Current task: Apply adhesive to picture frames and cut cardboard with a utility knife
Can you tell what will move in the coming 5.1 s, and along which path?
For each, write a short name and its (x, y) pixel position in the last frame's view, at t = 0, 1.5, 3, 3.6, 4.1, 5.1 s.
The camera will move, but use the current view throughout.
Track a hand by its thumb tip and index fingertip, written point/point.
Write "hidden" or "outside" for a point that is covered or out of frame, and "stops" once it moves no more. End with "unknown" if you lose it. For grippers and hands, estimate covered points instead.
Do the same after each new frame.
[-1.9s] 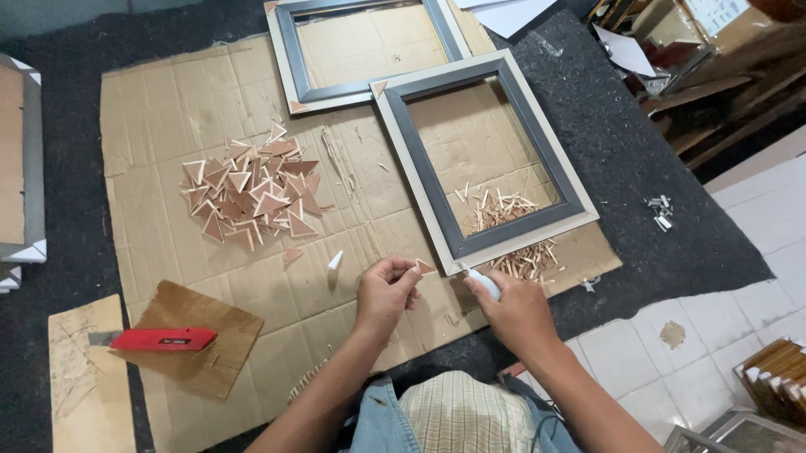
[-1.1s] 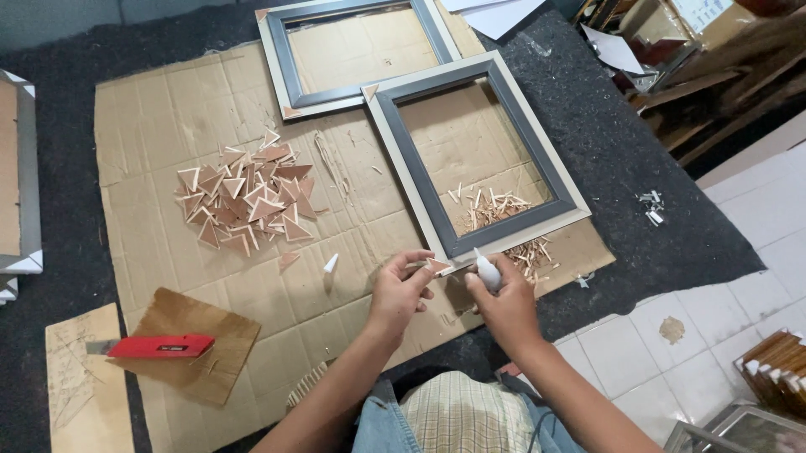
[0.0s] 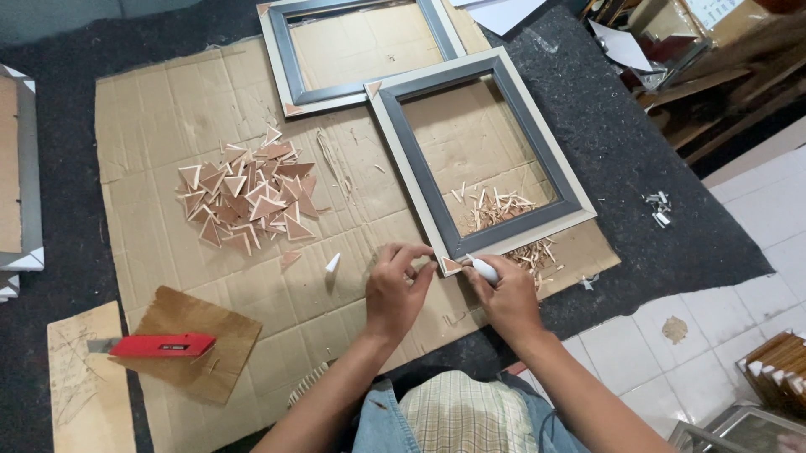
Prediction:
grey picture frame: (479, 156) (479, 156) (486, 156) (492, 158) (491, 162) (509, 168)
small white glue bottle: (484, 269) (483, 275) (526, 254) (604, 141) (572, 123) (574, 229)
small brown triangular corner piece: (451, 264) (451, 264) (452, 265) (456, 269) (455, 276) (378, 142)
left hand: (432, 265)/(430, 253) (424, 249)/(422, 247) (452, 260)/(434, 264) (452, 287)/(451, 285) (459, 283)/(450, 277) (375, 150)/(379, 139)
right hand: (464, 270)/(466, 263) (466, 272)/(462, 262) (496, 248)/(504, 259) (579, 146)/(603, 162) (553, 142)/(551, 130) (549, 232)/(560, 233)

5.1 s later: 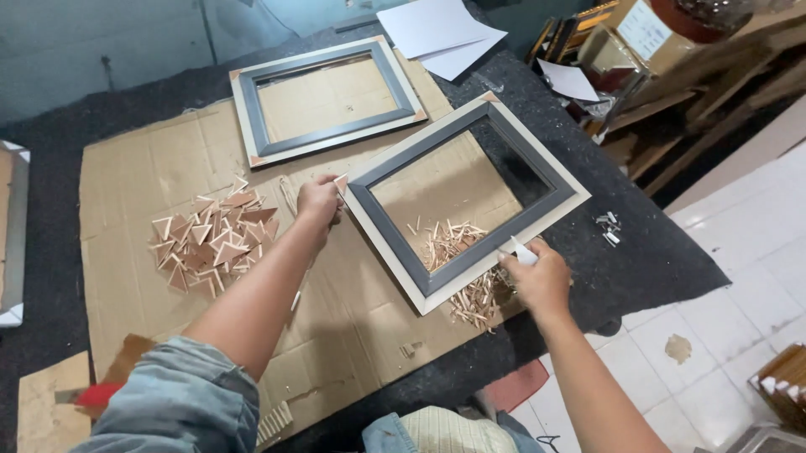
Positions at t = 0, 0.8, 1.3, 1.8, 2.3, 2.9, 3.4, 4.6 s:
small white glue bottle: (524, 253) (506, 272) (446, 304) (433, 313) (434, 310) (433, 309) (422, 308) (449, 278)
left hand: (334, 191)/(339, 181) (353, 284)/(355, 266) (393, 317)/(394, 297) (383, 314)/(387, 298) (382, 312)/(388, 298) (381, 312)/(390, 295) (379, 312)/(384, 293) (310, 301)/(305, 303)
right hand: (500, 257)/(512, 257) (463, 275)/(480, 277) (432, 312)/(437, 314) (422, 316)/(430, 314) (423, 315)/(433, 311) (419, 313)/(432, 313) (406, 311)/(422, 312) (436, 284)/(433, 285)

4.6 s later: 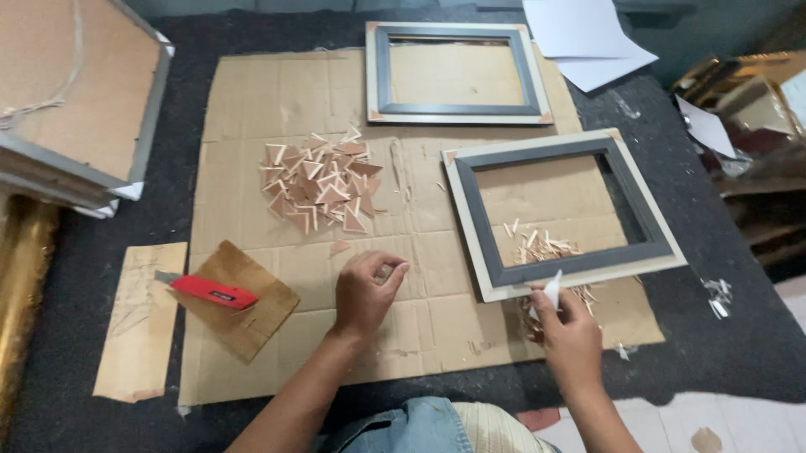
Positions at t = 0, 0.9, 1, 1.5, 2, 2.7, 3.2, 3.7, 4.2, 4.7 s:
small white glue bottle: (552, 292) (554, 291) (547, 295) (534, 311) (534, 299) (529, 303) (529, 302) (562, 301) (567, 303) (583, 307)
small brown triangular corner piece: (339, 247) (378, 242) (410, 254) (489, 299) (493, 291) stops
left hand: (406, 265)/(401, 266) (378, 243)/(381, 236) (411, 252)/(412, 248) (481, 290)/(495, 277) (473, 270)/(476, 261) (490, 289)/(492, 282) (490, 291)/(492, 284) (483, 281)/(482, 298) (501, 285)/(496, 312) (503, 288)/(493, 298)
right hand: (537, 294)/(529, 293) (537, 296)/(531, 292) (529, 302)/(526, 296) (503, 302)/(503, 311) (510, 296)/(512, 294) (499, 299)/(509, 296) (502, 299)/(508, 295) (535, 296)/(538, 299) (538, 295)/(544, 298) (559, 296)/(559, 302)

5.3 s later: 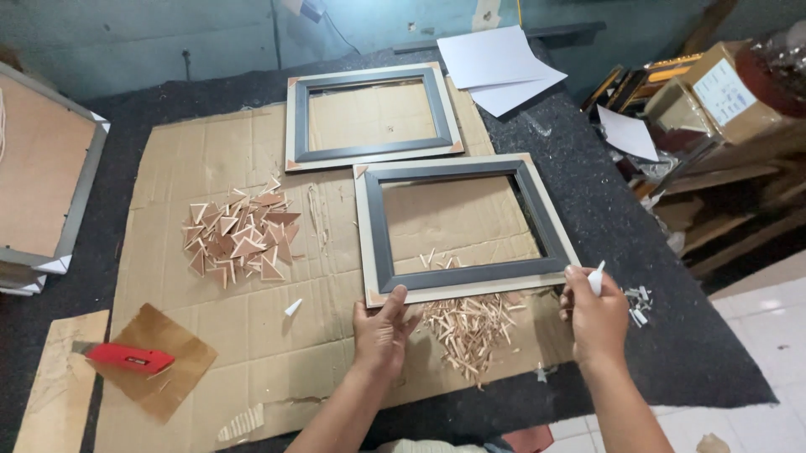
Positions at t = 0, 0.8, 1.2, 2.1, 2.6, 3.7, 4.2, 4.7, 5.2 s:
grey picture frame: (463, 226) (441, 258) (486, 231) (496, 256) (488, 256) stops
small white glue bottle: (596, 281) (568, 211) (616, 277) (544, 370) (456, 352) (430, 358) (430, 360) (431, 358) (423, 348)
small brown triangular corner piece: (360, 170) (338, 182) (442, 101) (556, 174) (549, 177) stops
small brown triangular corner piece: (375, 299) (312, 325) (341, 217) (434, 159) stops
left hand: (403, 290)/(379, 295) (337, 318)/(332, 320) (370, 227)/(361, 221) (417, 233)/(410, 206) (387, 334)/(393, 314) (387, 354)/(398, 321) stops
right hand: (572, 268)/(572, 278) (545, 214)/(544, 213) (585, 269)/(593, 267) (521, 347)/(517, 375) (435, 347)/(437, 341) (414, 356)/(430, 366) (414, 358)/(432, 367) (414, 357)/(433, 367) (408, 348)/(428, 363)

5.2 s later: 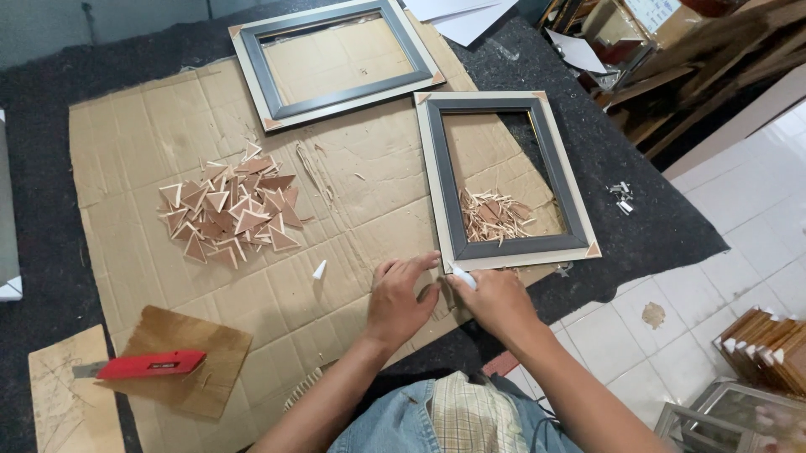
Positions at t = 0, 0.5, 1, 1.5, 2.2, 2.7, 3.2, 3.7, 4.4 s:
small white glue bottle: (465, 277) (464, 275) (477, 266) (479, 258) (457, 250) (458, 256) (460, 256) (457, 257) (455, 263)
left hand: (434, 286)/(438, 255) (436, 284)/(439, 254) (427, 277)/(427, 262) (265, 253)/(262, 252) (265, 239)/(263, 235) (257, 251)/(236, 236) (231, 250)/(227, 241) (256, 256)/(252, 244) (312, 263)/(319, 257)
right hand: (454, 279)/(470, 290) (452, 276)/(469, 286) (461, 263)/(463, 287) (463, 255)/(459, 249) (441, 249)/(440, 250) (443, 255)/(442, 263) (444, 254)/(444, 266) (441, 255)/(442, 268) (444, 273)/(442, 271)

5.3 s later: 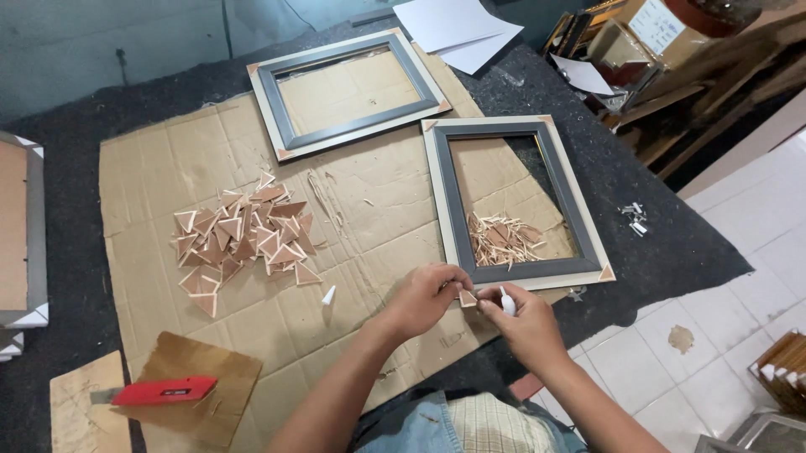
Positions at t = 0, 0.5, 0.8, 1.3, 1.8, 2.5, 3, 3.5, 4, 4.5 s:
small white glue bottle: (508, 302) (506, 286) (497, 289) (492, 292) (490, 293) (492, 290) (491, 290) (509, 284) (525, 286) (527, 269)
small brown triangular corner piece: (466, 298) (469, 281) (464, 288) stops
left hand: (458, 283)/(469, 286) (445, 274)/(442, 258) (462, 298)/(459, 275) (459, 295)/(459, 279) (458, 295)/(457, 280) (452, 288)/(454, 278) (454, 287)/(456, 278) (427, 268)/(431, 274) (462, 284)/(455, 303) (469, 288)/(457, 305)
right hand: (484, 306)/(481, 296) (483, 287)/(480, 277) (477, 294)/(474, 284) (477, 293)/(473, 285) (474, 292)/(473, 285) (474, 294)/(473, 289) (473, 295)/(474, 289) (484, 287)/(485, 283) (498, 287)/(500, 284) (514, 267)/(508, 263)

